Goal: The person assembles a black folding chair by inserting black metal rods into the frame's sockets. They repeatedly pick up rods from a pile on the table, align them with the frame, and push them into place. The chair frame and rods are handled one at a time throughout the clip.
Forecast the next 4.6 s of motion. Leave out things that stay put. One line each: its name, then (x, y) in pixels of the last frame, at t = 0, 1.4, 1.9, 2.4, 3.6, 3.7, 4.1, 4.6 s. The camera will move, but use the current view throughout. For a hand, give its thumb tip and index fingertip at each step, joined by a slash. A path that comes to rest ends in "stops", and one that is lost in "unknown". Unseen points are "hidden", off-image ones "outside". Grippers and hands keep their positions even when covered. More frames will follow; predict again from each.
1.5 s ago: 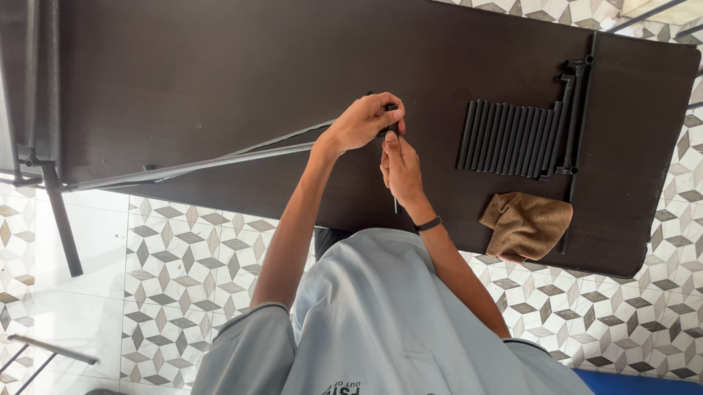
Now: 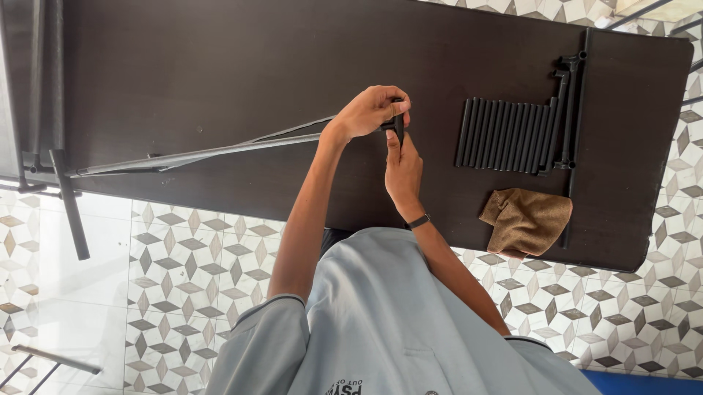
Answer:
gray fabric panel with black frame: (225, 150) (272, 124) (269, 118) (259, 122) stops
short black rod: (401, 148) (415, 153) (407, 142) (420, 134) (441, 146) (442, 145) (442, 142) (440, 137)
left hand: (408, 104)/(408, 110) (387, 95)/(387, 74) (355, 157)/(353, 140) (408, 168)/(405, 141) (447, 168)/(440, 153) (446, 168)/(440, 154) (444, 159)/(435, 142) (361, 118)/(358, 100)
right hand: (390, 131)/(387, 149) (399, 120)/(398, 142) (393, 117)/(395, 127) (418, 122)/(420, 125) (455, 126)/(461, 113) (455, 124)/(461, 112) (449, 117)/(455, 106) (369, 103)/(372, 97)

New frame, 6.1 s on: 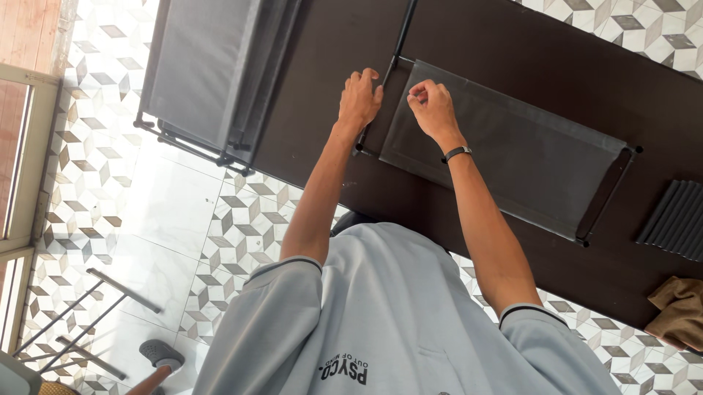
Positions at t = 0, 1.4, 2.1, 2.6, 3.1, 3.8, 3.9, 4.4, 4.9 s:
gray fabric panel with black frame: (500, 150) (498, 144) (503, 147) (509, 135) (522, 136) (517, 130) (516, 124) (448, 116) (409, 109)
short black rod: (406, 24) (347, 147) (360, 194) (368, 202) (375, 209) (405, 210) (408, 210) (424, 210) (416, 208)
left hand: (380, 89)/(376, 76) (329, 103)/(355, 125) (385, 131)/(382, 142) (382, 130)/(372, 150) (387, 136)/(380, 156) (379, 135)/(375, 155) (374, 131)/(370, 151) (334, 125)/(338, 132) (312, 160)/(314, 169)
right hand: (410, 97)/(413, 93) (340, 136)/(353, 118) (372, 158)/(359, 166) (366, 162)/(355, 169) (375, 169)/(365, 178) (368, 172)/(364, 185) (369, 173)/(366, 187) (432, 175)/(431, 180) (418, 180)/(419, 181)

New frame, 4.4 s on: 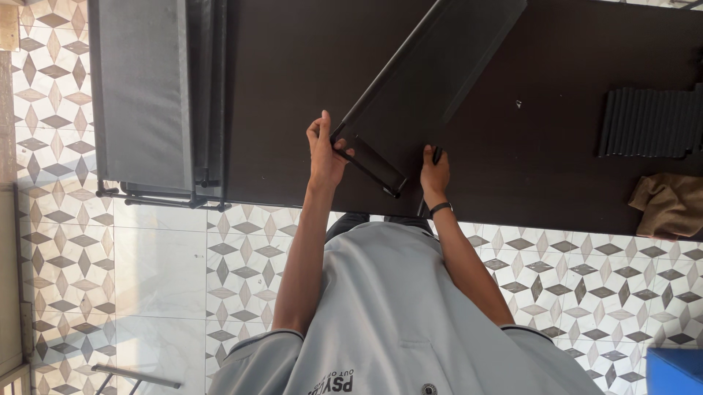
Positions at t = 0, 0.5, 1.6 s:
gray fabric panel with black frame: (428, 77) (389, 88) (367, 57)
short black rod: (429, 181) (421, 181) (415, 155)
left hand: (322, 115)/(328, 122) (309, 161)/(313, 171) (316, 137)/(304, 129)
right hand: (428, 145)/(429, 150) (416, 153)/(417, 155) (408, 128)/(409, 118)

